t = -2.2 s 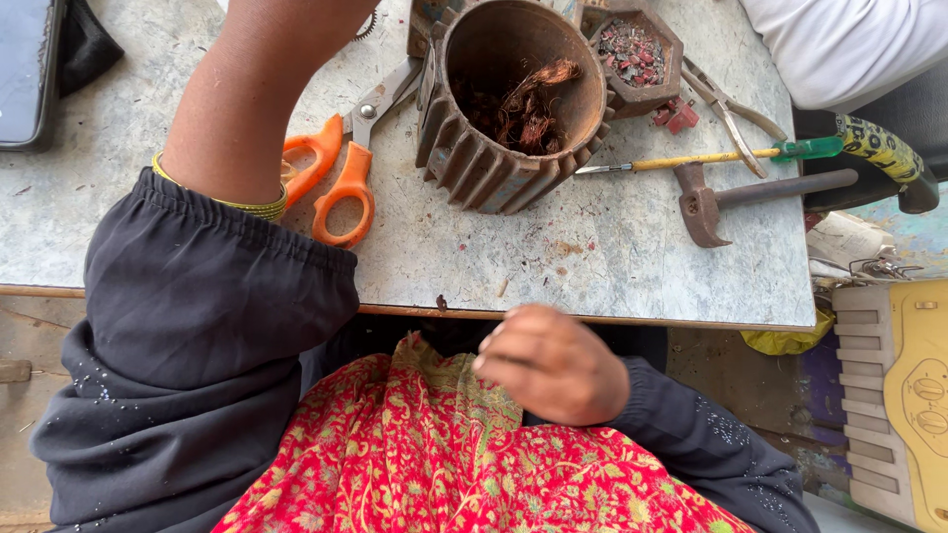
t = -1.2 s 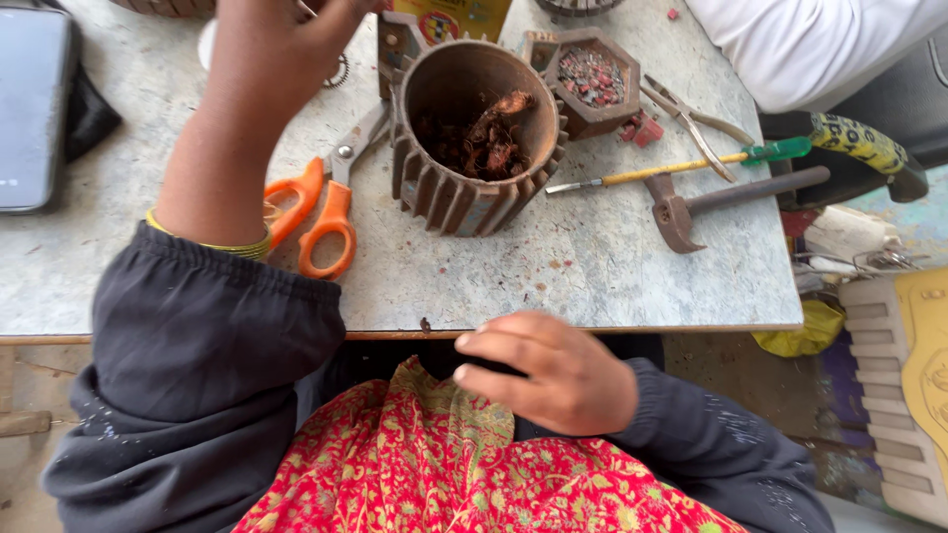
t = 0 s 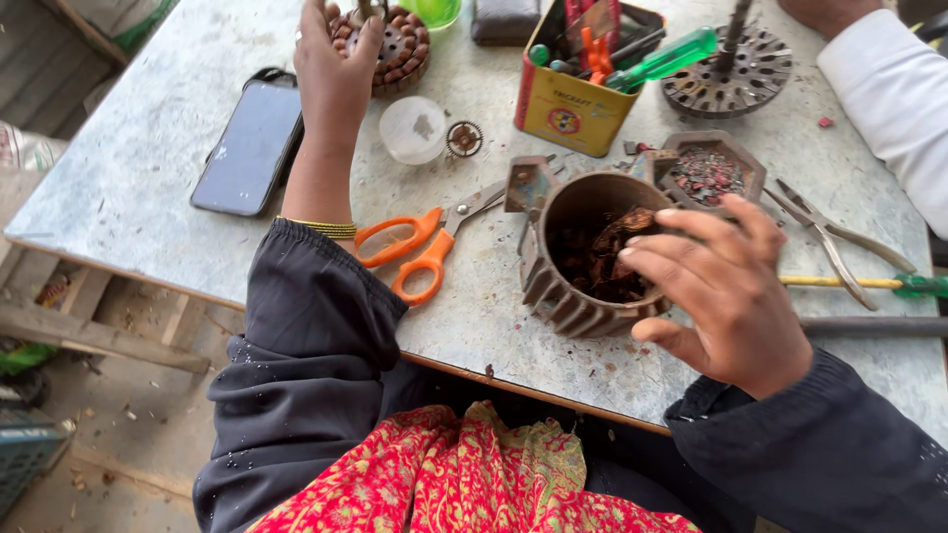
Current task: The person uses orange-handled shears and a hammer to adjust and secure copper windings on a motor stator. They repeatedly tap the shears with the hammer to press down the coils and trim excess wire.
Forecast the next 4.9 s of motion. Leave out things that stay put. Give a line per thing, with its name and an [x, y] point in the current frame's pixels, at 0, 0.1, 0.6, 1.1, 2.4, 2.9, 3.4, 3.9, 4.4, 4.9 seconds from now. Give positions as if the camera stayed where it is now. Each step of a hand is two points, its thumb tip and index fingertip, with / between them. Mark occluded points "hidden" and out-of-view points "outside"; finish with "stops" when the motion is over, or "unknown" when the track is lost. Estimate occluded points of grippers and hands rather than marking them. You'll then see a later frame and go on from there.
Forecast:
copper-wound stator with shaft: [382, 52] [382, 52] [381, 55] [389, 18] [631, 228] [633, 230] [621, 229] [630, 229] [588, 291] [588, 291]
left hand: [375, 22]/[332, 0] [381, 22]/outside [370, 13]/[363, 6] outside [643, 196]/[663, 170] [651, 199]/[670, 145] [648, 247]/[661, 133] [641, 275]/[670, 153] outside outside
right hand: [630, 331]/[630, 253] [633, 342]/[625, 254] [656, 320]/[643, 239] [655, 315]/[649, 238] [795, 215]/[702, 170] [734, 221]/[692, 171] [729, 228]/[689, 173] [740, 228]/[691, 171] [887, 239]/[857, 168] outside

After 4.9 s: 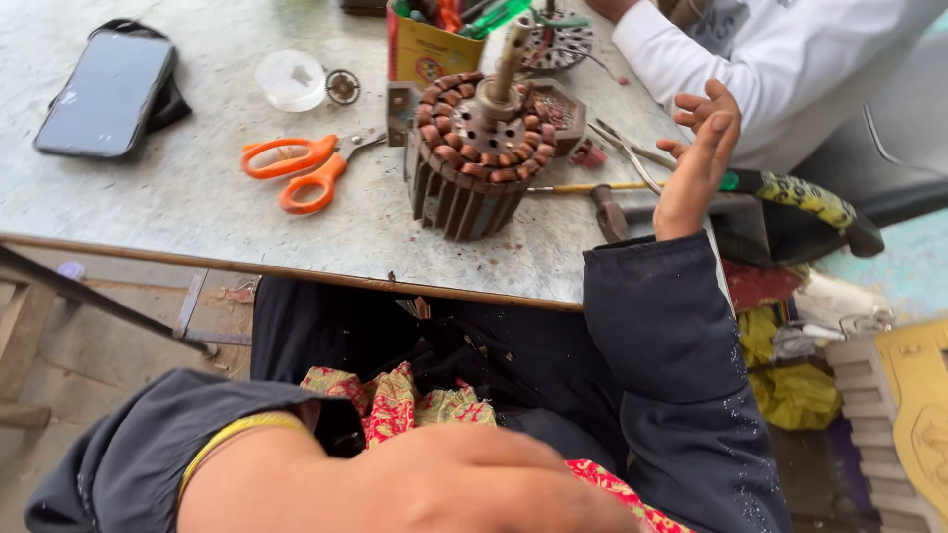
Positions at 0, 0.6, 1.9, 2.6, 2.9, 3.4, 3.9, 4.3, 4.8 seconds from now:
orange-handled shears: [335, 152] [335, 152] [286, 187] [262, 271] [411, 293] [420, 276] [431, 290] [397, 280] [371, 291]
left hand: outside/[591, 515] [657, 419]/[670, 376] [261, 202]/[250, 207] [79, 221]/[120, 233] [293, 229]/[318, 238] [306, 233]/[331, 236] [328, 235]/[349, 243] [289, 226]/[310, 233] [275, 222]/[289, 227]
right hand: [729, 119]/[712, 83] outside [614, 213]/[619, 197] [527, 286]/[531, 244] [512, 348]/[492, 256] [517, 283]/[501, 278] [505, 299]/[484, 287] [537, 278]/[529, 270] [547, 290]/[539, 288]

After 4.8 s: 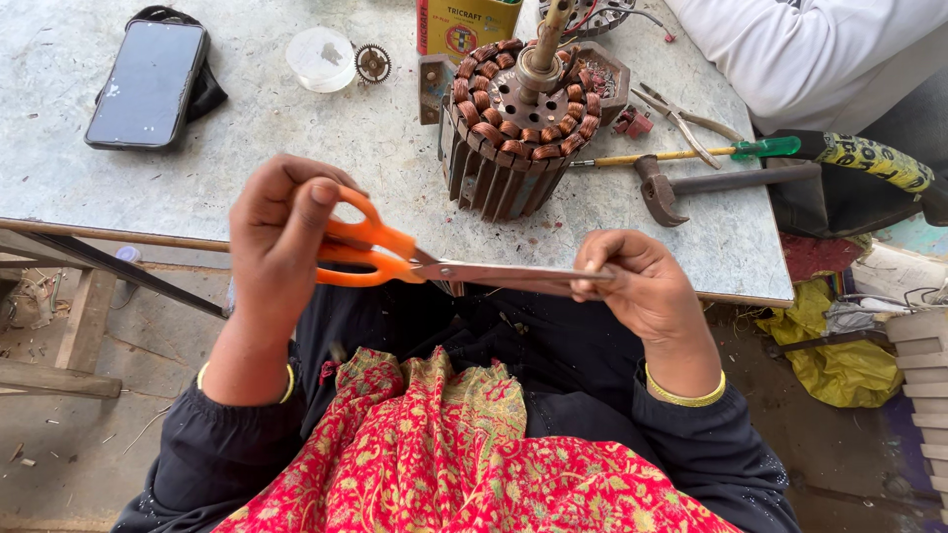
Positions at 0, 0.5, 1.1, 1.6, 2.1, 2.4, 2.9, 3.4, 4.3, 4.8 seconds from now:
orange-handled shears: [416, 262] [341, 224] [416, 228] [477, 236] [488, 243] [468, 230] [277, 175] [208, 174] [478, 119] [325, 154]
left hand: [324, 184]/[337, 189] [192, 154]/[226, 176] [289, 175]/[308, 188] [377, 206]/[399, 202] [382, 217]/[419, 215] [345, 207]/[380, 207] [71, 197]/[155, 202] [65, 214]/[129, 243] [352, 86]/[383, 83] [145, 136]/[182, 131]
right hand: [606, 273]/[597, 270] [650, 189]/[651, 182] [547, 257]/[539, 225] [566, 242]/[544, 248] [563, 242]/[548, 247] [586, 227]/[575, 234] [576, 140]/[584, 135] [567, 183]/[565, 175] [710, 212]/[712, 189] [606, 120]/[609, 88]

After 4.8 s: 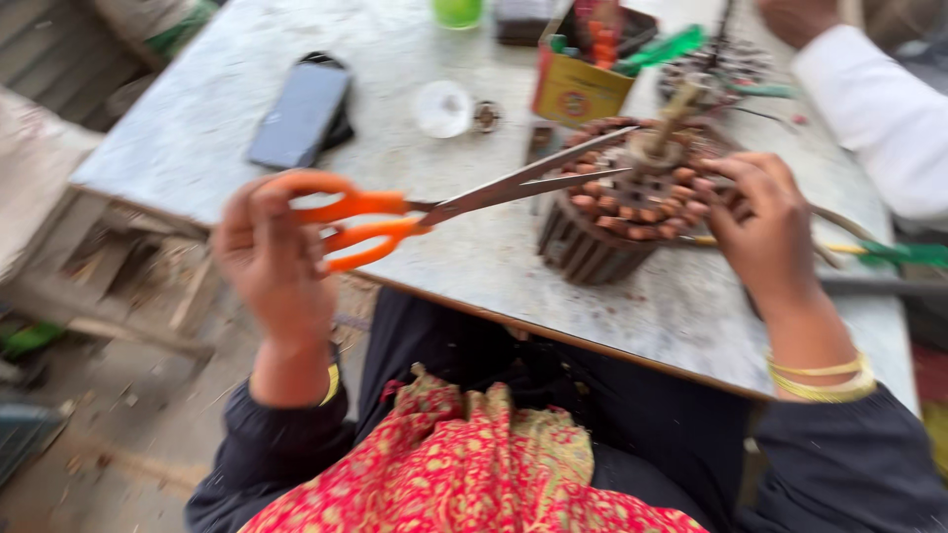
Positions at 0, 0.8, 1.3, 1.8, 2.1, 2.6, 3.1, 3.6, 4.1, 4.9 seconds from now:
orange-handled shears: [415, 216] [385, 259] [408, 248] [416, 264] [412, 259] [428, 266] [448, 283] [431, 272] [455, 275] [422, 255]
left hand: [269, 193]/[298, 186] [243, 243]/[275, 218] [271, 248]/[308, 236] [259, 277]/[309, 285] [260, 263]/[294, 264] [297, 307]/[312, 261] [356, 352]/[325, 312] [291, 270]/[319, 303] [345, 339]/[321, 300] [265, 240]/[301, 260]
right hand: [706, 202]/[714, 170] [684, 184]/[696, 170] [685, 189]/[698, 152] [684, 207]/[694, 144] [675, 210]/[692, 143] [675, 213]/[699, 143] [683, 212]/[698, 141] [729, 205]/[748, 149] [656, 281]/[706, 224] [623, 283]/[661, 233]

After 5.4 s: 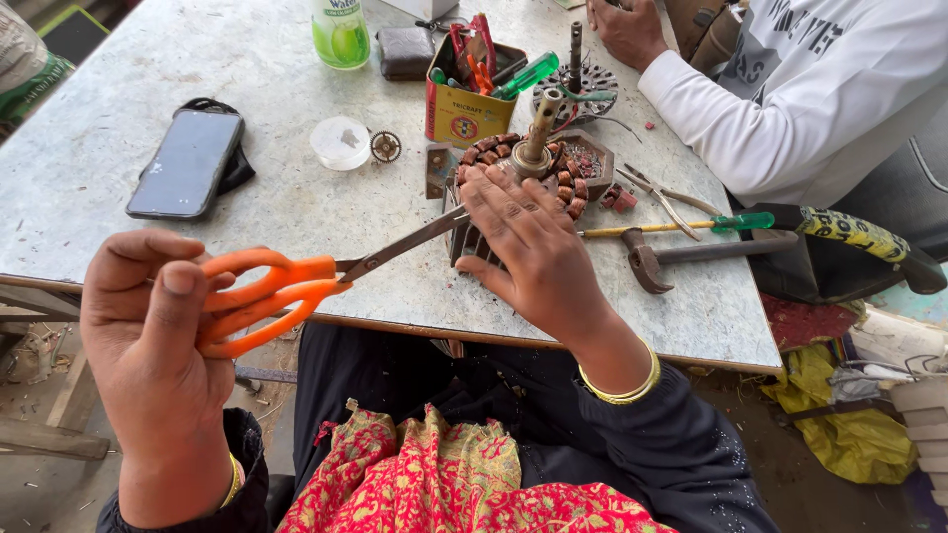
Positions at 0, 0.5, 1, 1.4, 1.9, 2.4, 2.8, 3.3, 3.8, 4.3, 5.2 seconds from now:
claw hammer: [687, 253] [687, 253] [687, 253] [687, 253] [672, 254] [704, 257] [523, 187] [533, 180] [562, 142] [715, 102] [822, 106]
left hand: [176, 264]/[185, 275] [221, 323]/[222, 279] [189, 296]/[226, 267] [188, 286]/[215, 267] [179, 276]/[230, 259] [213, 280]/[246, 262] [205, 278]/[242, 263] [207, 284]/[239, 263] [207, 285]/[240, 274] [205, 290]/[237, 280] [204, 281]/[232, 280]
right hand: [462, 265]/[473, 192] [475, 245]/[460, 196] [650, 253]/[666, 215] [714, 268]/[698, 244] [681, 264]/[679, 244] [690, 289]/[700, 243] [563, 224]/[559, 157] [580, 229]/[572, 189] [592, 213]/[589, 179] [670, 179]/[676, 147] [663, 206]/[698, 127]

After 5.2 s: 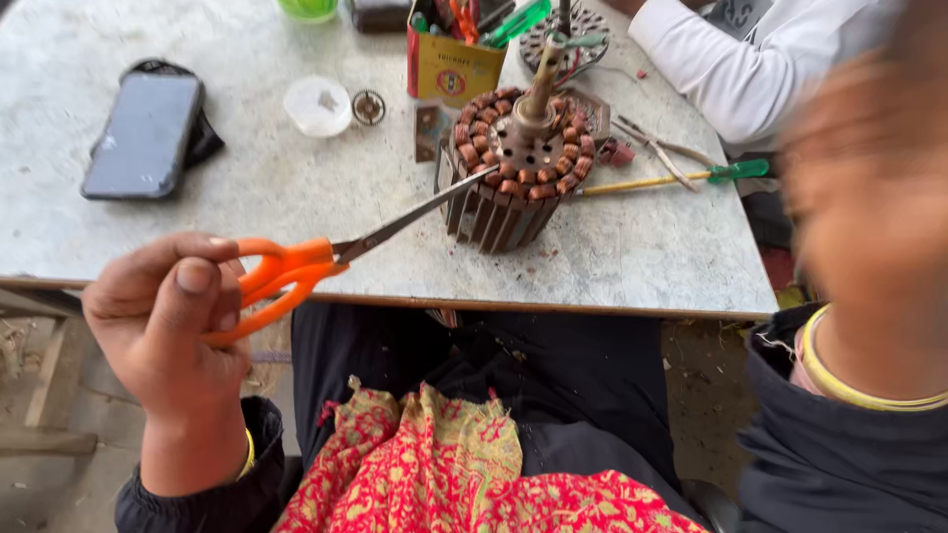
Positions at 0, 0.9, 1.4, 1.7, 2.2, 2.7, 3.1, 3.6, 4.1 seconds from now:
orange-handled shears: [336, 256] [330, 255] [327, 236] [320, 222] [324, 229] [325, 228] [325, 225] [328, 226] [326, 215]
claw hammer: [918, 37] [751, 37] [616, 136] [619, 170] [628, 176] stops
left hand: [193, 263]/[225, 260] [189, 268]/[214, 258] [151, 222]/[179, 206] [171, 177]/[198, 171] [178, 197]/[201, 183] [206, 224]/[172, 204] [190, 215]/[206, 224] [196, 280]/[191, 238] [172, 207]/[227, 217]
right hand: [698, 160]/[744, 70] [696, 167]/[697, 114] [615, 201]/[627, 127] [616, 221]/[630, 154] [614, 221]/[642, 153] [617, 214]/[645, 148] stops

